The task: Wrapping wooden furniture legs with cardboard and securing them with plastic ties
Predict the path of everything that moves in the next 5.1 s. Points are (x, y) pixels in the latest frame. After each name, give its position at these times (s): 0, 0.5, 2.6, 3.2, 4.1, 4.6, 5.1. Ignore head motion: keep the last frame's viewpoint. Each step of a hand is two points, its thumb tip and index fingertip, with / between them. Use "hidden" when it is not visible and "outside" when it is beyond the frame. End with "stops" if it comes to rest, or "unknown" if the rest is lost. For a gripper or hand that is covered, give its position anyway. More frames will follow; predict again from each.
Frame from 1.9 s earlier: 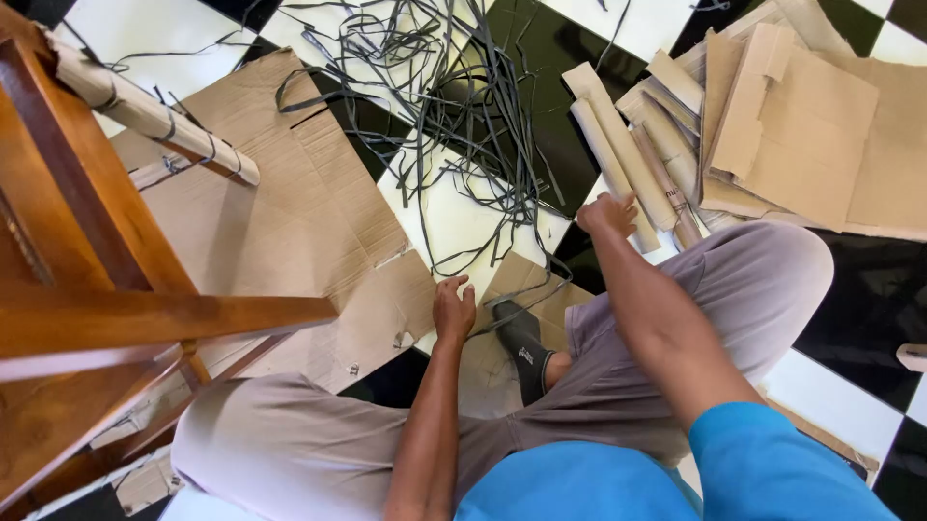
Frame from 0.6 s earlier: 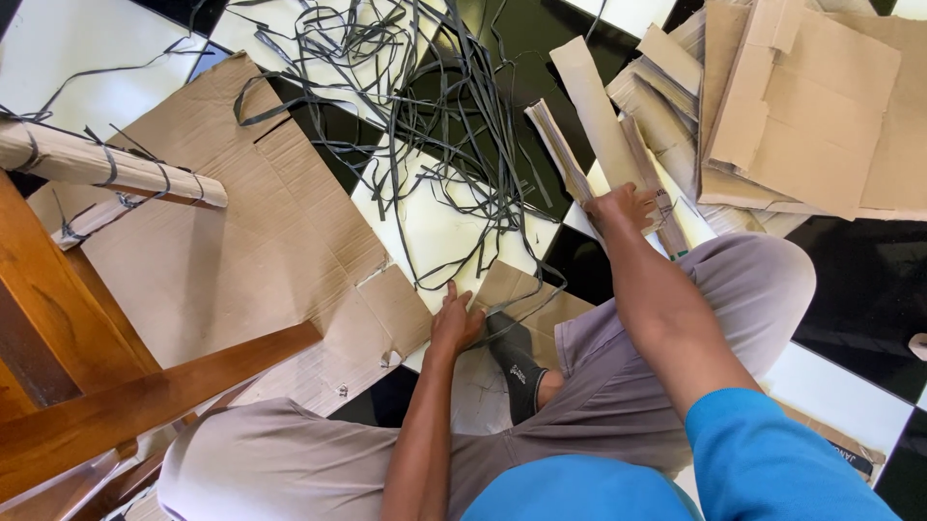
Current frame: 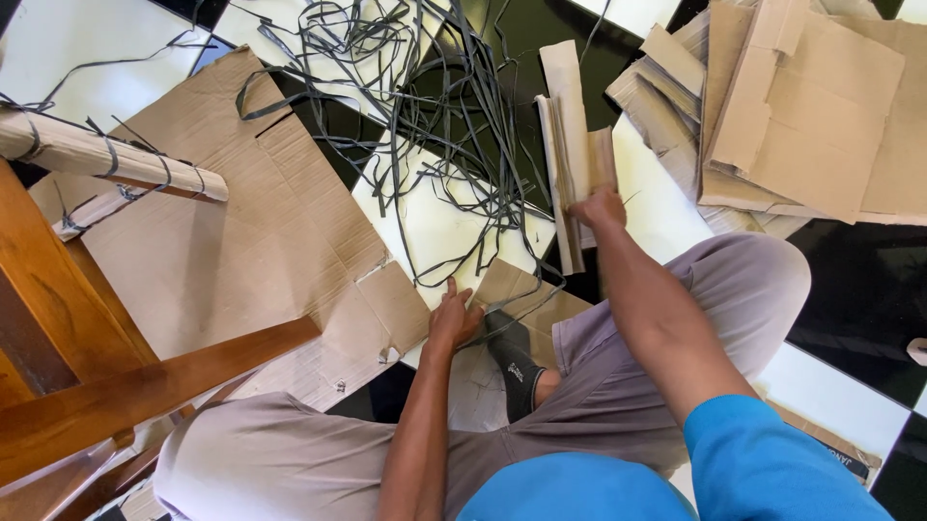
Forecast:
bunch of narrow cardboard strips: (575, 162) (536, 179) (577, 164) stops
stack of flat cardboard sheets: (814, 113) (814, 113) (814, 113) (814, 113) (778, 156) (841, 175) (841, 175)
pale creased cardboard piece: (672, 64) (672, 64) (672, 64) (672, 64) (672, 64) (672, 64) (696, 48)
left hand: (481, 309)/(471, 293) (481, 312)/(469, 295) (515, 293)/(494, 277) (497, 293)/(474, 274) (501, 280)/(473, 266) (506, 288)/(477, 269) (515, 296)/(495, 265)
right hand: (567, 214)/(594, 199) (532, 202)/(557, 198) (646, 11)/(658, 30) (668, 202)/(662, 211) (691, 259)/(693, 264) (659, 172)/(667, 165) (684, 120)/(712, 55)

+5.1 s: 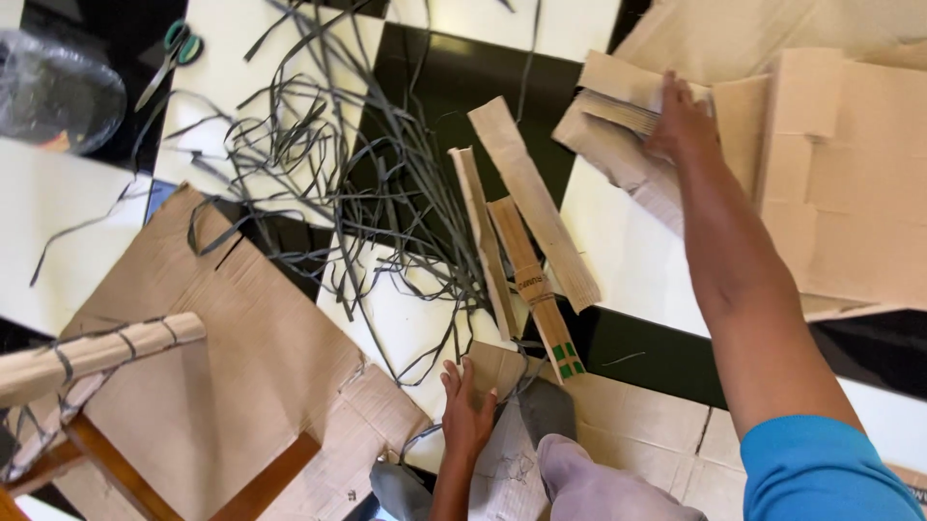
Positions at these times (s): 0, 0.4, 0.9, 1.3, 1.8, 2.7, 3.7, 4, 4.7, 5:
pale creased cardboard piece: (637, 87) (610, 149) (536, 272) (564, 265) (582, 270) (577, 291) outside outside outside outside
wide curled cardboard strip: (620, 156) (650, 183) (436, 224) (587, 297) (605, 295) (600, 306) (433, 312) stops
left hand: (492, 395)/(466, 361) (495, 390)/(470, 356) (488, 395)/(473, 372) (466, 424)/(455, 402) (469, 426)/(459, 402) (475, 426)/(469, 402) outside outside outside outside
right hand: (654, 153)/(672, 70) (632, 165)/(633, 144) (535, 253)/(562, 229) (573, 223)/(579, 201) (591, 238)/(592, 225) (614, 271)/(619, 266) outside outside outside outside

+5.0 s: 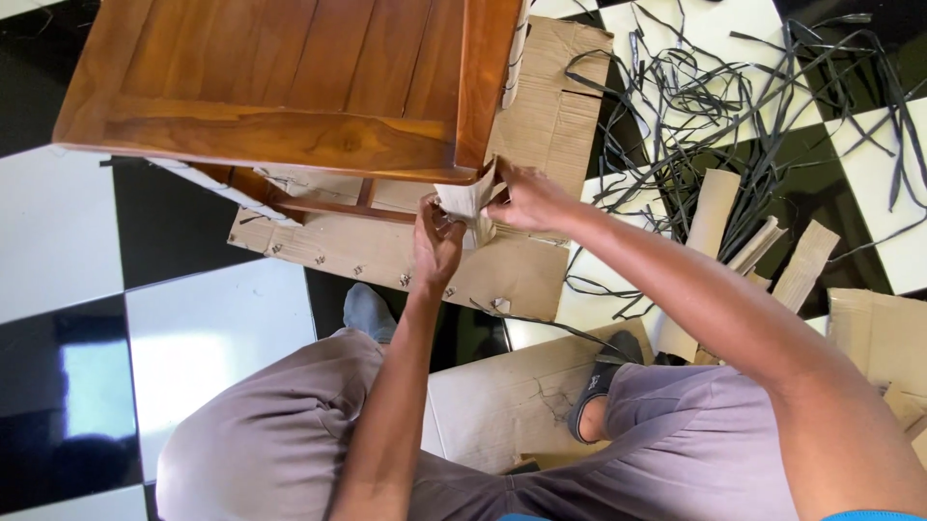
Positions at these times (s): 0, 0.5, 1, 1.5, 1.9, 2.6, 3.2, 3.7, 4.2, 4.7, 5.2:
black plastic tie: hidden hidden hidden hidden (633, 213) (625, 193) (610, 177) (507, 163) (481, 177) (433, 193) (427, 198)
left hand: (462, 222)/(448, 199) (487, 211)/(468, 197) (483, 225)/(473, 191) (487, 221)/(474, 196) (481, 219)/(468, 187) (476, 222)/(470, 196) (475, 224)/(466, 192) (474, 218)/(463, 192) (457, 209)/(448, 189) (412, 177)/(413, 165) (418, 195)/(418, 193)
right hand: (490, 215)/(494, 185) (486, 209)/(476, 183) (560, 265)/(564, 261) (624, 230)/(629, 222) (632, 227)/(628, 223) (630, 196)/(626, 199) (620, 183)/(607, 180) (514, 172)/(505, 170) (439, 203)/(464, 171) (440, 201)/(465, 177) (444, 196)/(465, 173)

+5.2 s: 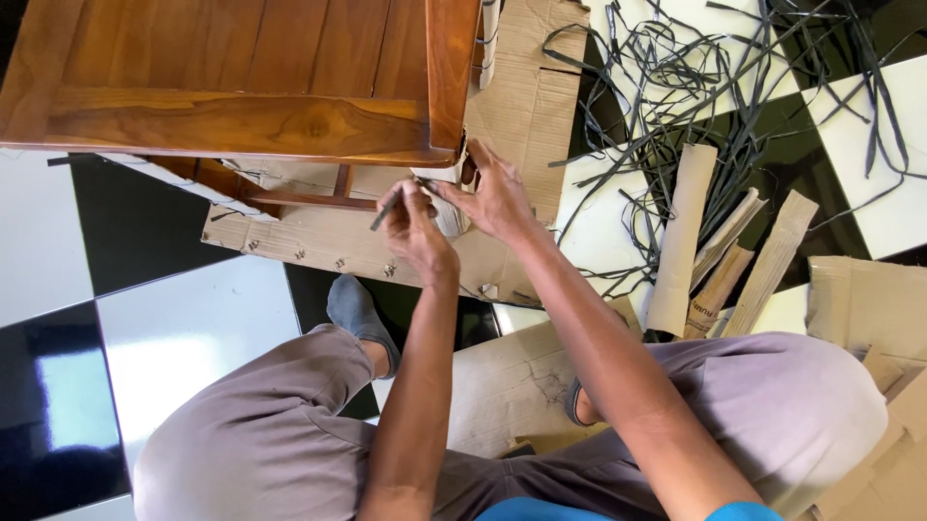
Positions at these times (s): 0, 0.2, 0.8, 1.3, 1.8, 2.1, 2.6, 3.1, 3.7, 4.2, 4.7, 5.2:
black plastic tie: (417, 182) (416, 182) (429, 184) (431, 187) (437, 186) (448, 193) (462, 195) (452, 205) (447, 197) (454, 201) (446, 197) (455, 192)
left hand: (408, 180)/(408, 178) (413, 183)/(412, 180) (429, 188)/(430, 184) (427, 188)/(427, 184) (435, 195)/(435, 193) (456, 199)/(455, 199) (462, 202)/(461, 202) (456, 206)/(455, 203) (459, 215)/(455, 215) (457, 219)/(460, 219) (448, 205)/(452, 211) (427, 191)/(450, 193)
right hand: (435, 180)/(455, 155) (430, 184)/(454, 142) (441, 191)/(459, 154) (450, 186)/(489, 137) (455, 187)/(465, 148) (463, 185)/(465, 158) (475, 205)/(465, 201) (464, 234)/(465, 241) (449, 198)/(447, 192) (457, 198)/(459, 203) stops

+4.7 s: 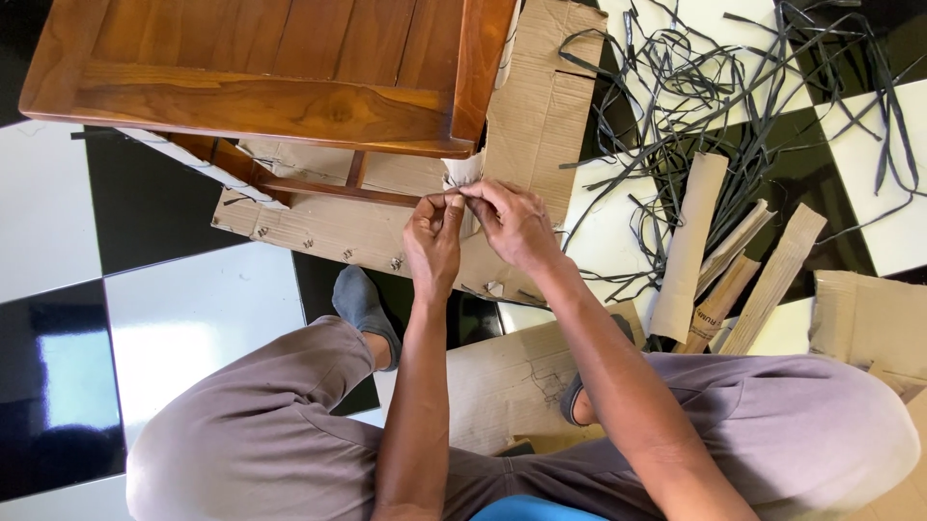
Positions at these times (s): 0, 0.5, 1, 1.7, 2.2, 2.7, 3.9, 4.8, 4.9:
left hand: (460, 198)/(463, 205) (438, 183)/(461, 186) (467, 184)/(466, 181) (468, 202)/(465, 185) (456, 193)/(460, 202) (436, 197)/(439, 207) (429, 196)/(430, 208) (440, 196)/(450, 207) (431, 194)/(442, 202)
right hand: (472, 198)/(465, 194) (473, 192)/(472, 195) (474, 190)/(469, 193) (471, 196)/(467, 192) (484, 176)/(481, 166) (492, 175)/(490, 156) (478, 184)/(480, 192) (481, 192)/(476, 195) (482, 193)/(477, 196)

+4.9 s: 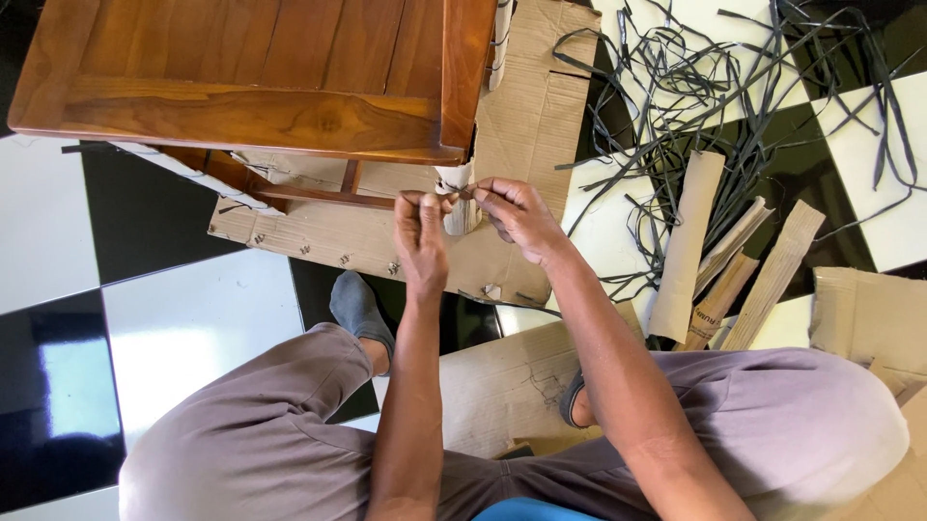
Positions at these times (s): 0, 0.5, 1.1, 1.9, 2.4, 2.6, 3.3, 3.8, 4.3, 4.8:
left hand: (426, 195)/(437, 203) (407, 183)/(417, 193) (449, 205)/(448, 217) (460, 202)/(466, 190) (458, 197)/(463, 194) (457, 198)/(459, 194) (457, 195)/(461, 191) (454, 198)/(455, 191) (456, 202)/(458, 201) (438, 190)/(440, 193)
right hand: (477, 193)/(472, 196) (476, 188)/(471, 192) (462, 201)/(450, 190) (463, 198)/(462, 200) (467, 193)/(471, 194) (468, 193)/(476, 192) (468, 198)/(462, 193) (464, 203)/(461, 195) (461, 207)/(455, 201) (471, 204)/(472, 199)

